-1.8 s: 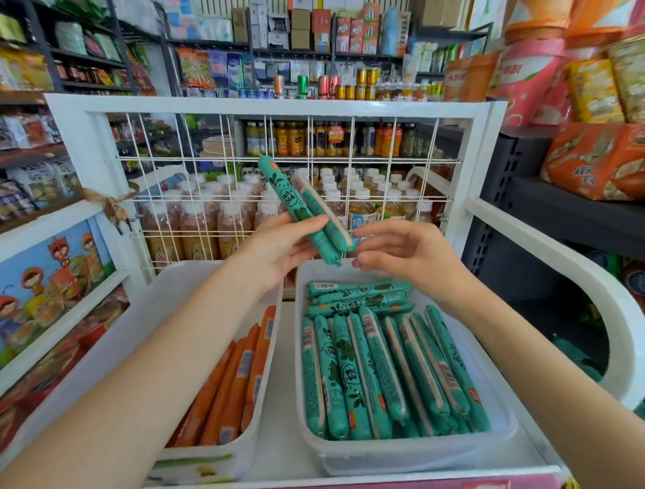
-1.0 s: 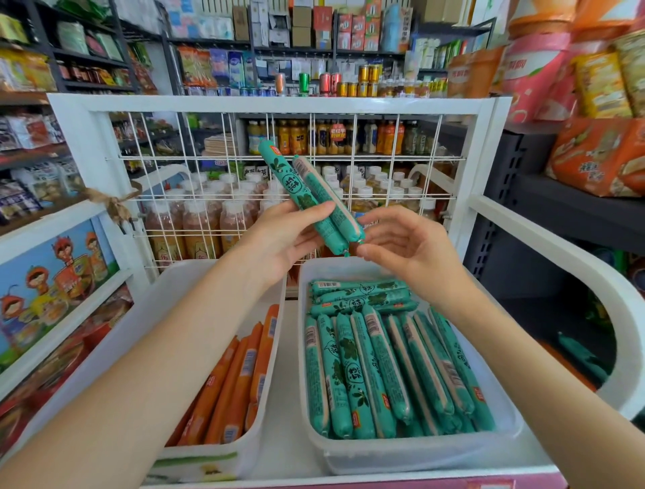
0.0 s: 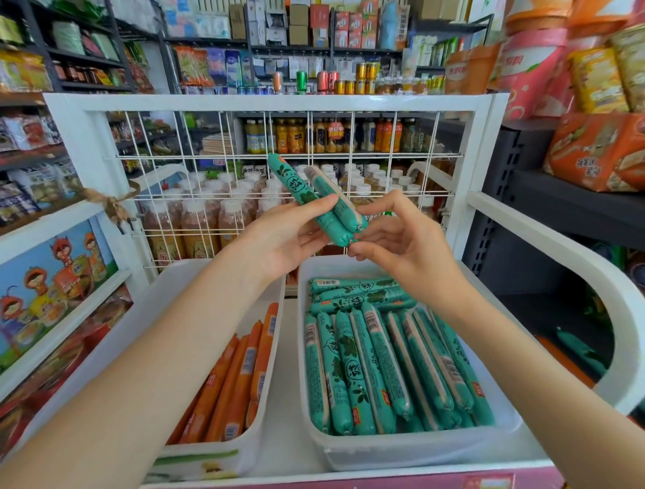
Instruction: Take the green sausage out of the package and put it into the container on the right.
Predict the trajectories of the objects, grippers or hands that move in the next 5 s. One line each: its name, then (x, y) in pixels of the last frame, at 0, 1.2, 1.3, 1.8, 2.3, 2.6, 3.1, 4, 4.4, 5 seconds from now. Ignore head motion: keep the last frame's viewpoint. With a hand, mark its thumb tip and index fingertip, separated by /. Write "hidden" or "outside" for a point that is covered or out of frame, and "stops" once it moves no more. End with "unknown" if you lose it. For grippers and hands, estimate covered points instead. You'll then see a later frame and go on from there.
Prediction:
pair of green sausages: (321, 201) (331, 209) (334, 216) (368, 247) (376, 274) stops
green sausage: (387, 360) (387, 360) (387, 360) (387, 360) (387, 360) (391, 368) (372, 253) (347, 233) (313, 213) (319, 204)
left hand: (340, 200)/(340, 199) (347, 215)/(346, 208) (351, 223)/(350, 218) (369, 251)/(370, 261) (335, 285)/(344, 284) (336, 289)/(343, 287) (370, 263)/(374, 240) (350, 245)/(352, 214) (311, 203)/(312, 202) (315, 192)/(321, 193)
right hand: (351, 248)/(362, 216) (361, 236)/(370, 221) (369, 237)/(374, 220) (397, 247)/(393, 238) (365, 297)/(358, 293) (352, 321)/(353, 307) (372, 217)/(376, 192) (365, 198)/(375, 175) (341, 281)/(341, 238) (352, 254)/(344, 229)

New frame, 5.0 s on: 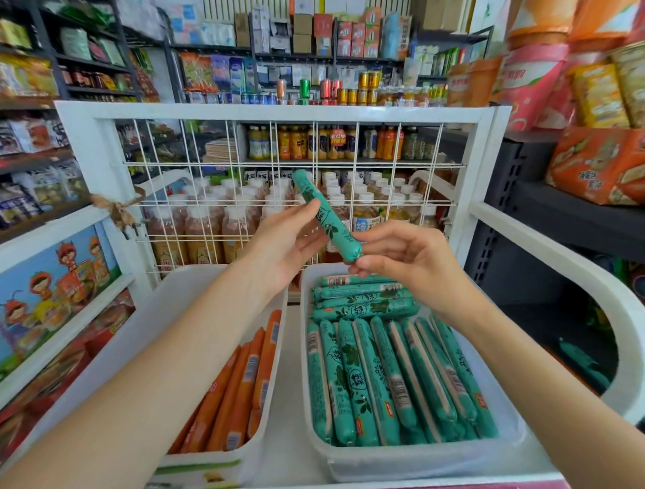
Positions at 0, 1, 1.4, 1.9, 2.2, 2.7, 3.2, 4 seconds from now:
green sausage: (326, 216) (347, 280) hidden hidden hidden hidden hidden hidden
green sausage: (376, 381) (376, 381) (379, 378) (376, 274) (364, 272) (334, 250) (335, 238) (362, 283)
left hand: (321, 202)/(327, 203) (319, 305)/(327, 301) (333, 303)/(341, 296) (378, 279)/(384, 257) (369, 272)/(378, 252) (332, 239)/(335, 230) (325, 219)/(328, 221) (321, 281)/(330, 278)
right hand: (357, 265)/(350, 240) (362, 288)/(354, 288) (353, 312)/(343, 294) (376, 240)/(375, 217) (371, 236)/(373, 217) (363, 288)/(354, 243) (360, 291)/(353, 256) (396, 289)/(391, 280)

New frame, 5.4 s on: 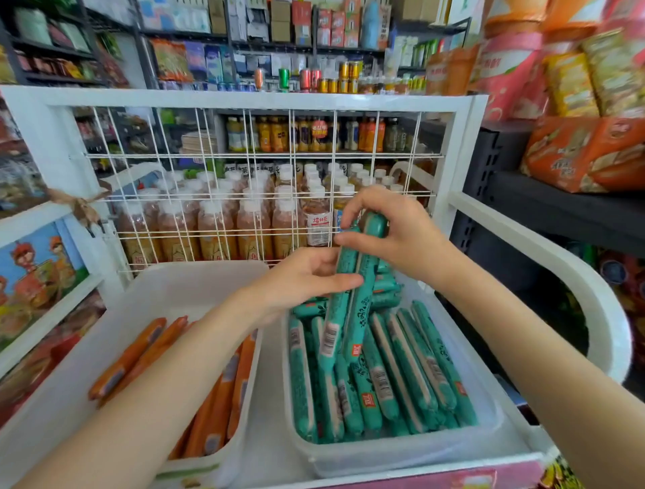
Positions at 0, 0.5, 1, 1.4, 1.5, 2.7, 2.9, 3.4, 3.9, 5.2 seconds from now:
pair of green sausages: (352, 289) (335, 293) (338, 290) (338, 289) (337, 287) (328, 266) (322, 258) (299, 223) (281, 214) (282, 214)
left hand: (360, 280)/(370, 268) (349, 287)/(356, 270) (355, 283)/(361, 271) (353, 285)/(357, 271) (352, 282)/(355, 269) (354, 253)/(340, 243) (339, 242)/(337, 230) (318, 216)/(307, 206) (302, 211)/(300, 203) (305, 207)/(300, 202)
right hand: (335, 236)/(341, 226) (355, 229)/(347, 230) (369, 222)/(362, 222) (367, 229)/(357, 217) (369, 228)/(353, 218) (354, 213)/(346, 214) (355, 209)/(342, 191) (319, 267)/(309, 264) (327, 256)/(321, 223) (312, 272)/(320, 221)

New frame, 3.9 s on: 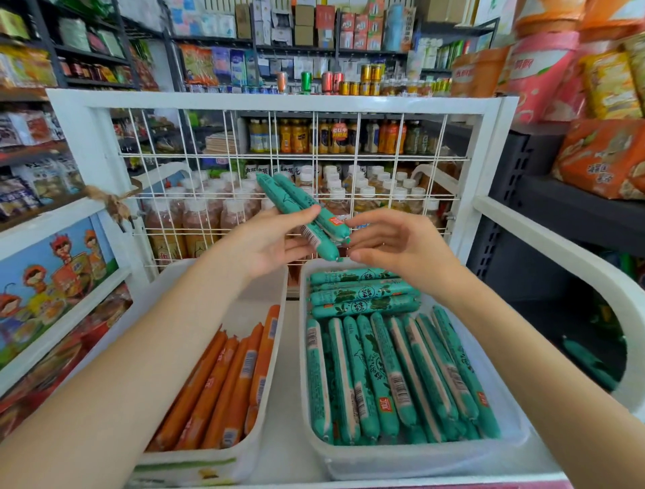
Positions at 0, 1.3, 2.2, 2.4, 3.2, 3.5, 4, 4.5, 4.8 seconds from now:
pair of green sausages: (304, 215) (305, 214) (324, 224) (334, 230) (358, 271) (358, 271) (358, 271) hidden hidden
pair of green sausages: (332, 380) (332, 380) (332, 380) (332, 380) (332, 380) (330, 382) (335, 380) (366, 312) (364, 301)
left hand: (324, 212)/(322, 204) (327, 209)/(322, 204) (349, 223)/(334, 218) (344, 232)/(344, 233) (303, 280)/(313, 280) (292, 288)/(304, 288) (313, 292)/(322, 289) (358, 289)/(367, 276) (371, 269)/(380, 258)
right hand: (349, 258)/(343, 225) (332, 273)/(342, 223) (367, 235)/(368, 223) (382, 230)/(382, 222) (325, 317)/(312, 312) (311, 343)/(311, 317) (311, 340)/(319, 315) (367, 263)/(369, 254) (359, 258)/(359, 231)

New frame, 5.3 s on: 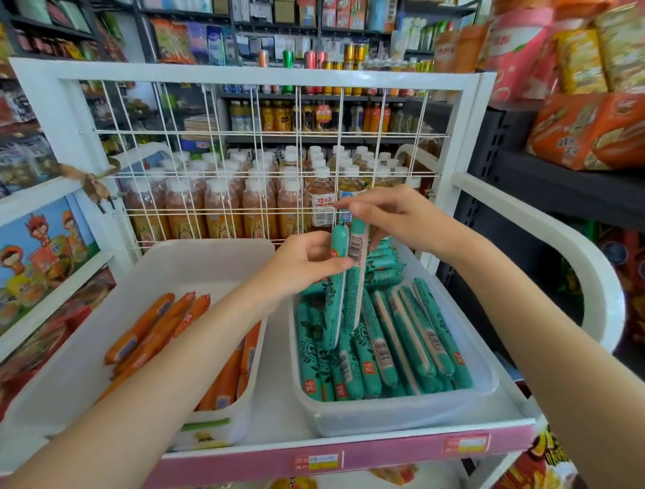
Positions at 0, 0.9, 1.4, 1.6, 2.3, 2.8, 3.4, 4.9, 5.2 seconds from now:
pair of green sausages: (345, 279) (340, 289) (344, 286) (344, 284) (340, 286) (336, 279) (308, 196) (302, 177) (305, 183)
left hand: (355, 260)/(360, 242) (355, 264)/(361, 245) (352, 264)/(360, 246) (352, 265)/(359, 245) (345, 264)/(351, 241) (341, 252)/(344, 235) (335, 206)/(324, 191) (321, 169)/(322, 167) (323, 177)/(323, 172)
right hand: (349, 208)/(331, 206) (351, 218)/(335, 215) (345, 227)/(342, 223) (358, 213)/(343, 212) (351, 237)/(336, 218) (349, 229)/(330, 206) (335, 248)/(323, 242) (340, 233)/(341, 211) (350, 229)/(346, 215)

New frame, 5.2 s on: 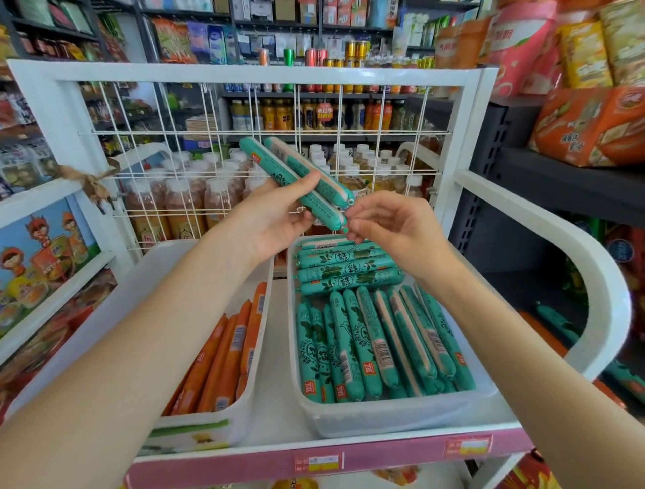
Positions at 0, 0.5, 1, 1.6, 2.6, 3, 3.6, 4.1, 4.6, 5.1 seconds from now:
pair of green sausages: (298, 182) (344, 193) (348, 235) (343, 242) (343, 242) (343, 242) (343, 242) (343, 242) hidden hidden
green sausage: (347, 345) (347, 345) (347, 345) (347, 345) (325, 335) (347, 261) (323, 250) (323, 238) (290, 205) (292, 194)
left hand: (321, 176)/(321, 171) (331, 188)/(327, 186) (323, 270)/(330, 258) (292, 265)/(303, 265) (302, 270)/(310, 269) (353, 267)/(358, 243) (328, 255)/(338, 227) (328, 242)/(332, 217) (284, 192)/(288, 193) (283, 182)/(288, 185)
right hand: (348, 228)/(344, 215) (388, 199)/(384, 187) (376, 231)/(369, 228) (318, 302)/(304, 294) (330, 275)/(328, 273) (356, 218)/(356, 209) (348, 200)/(340, 198) (356, 197)/(350, 187) (324, 256)/(319, 220) (330, 236)/(320, 208)

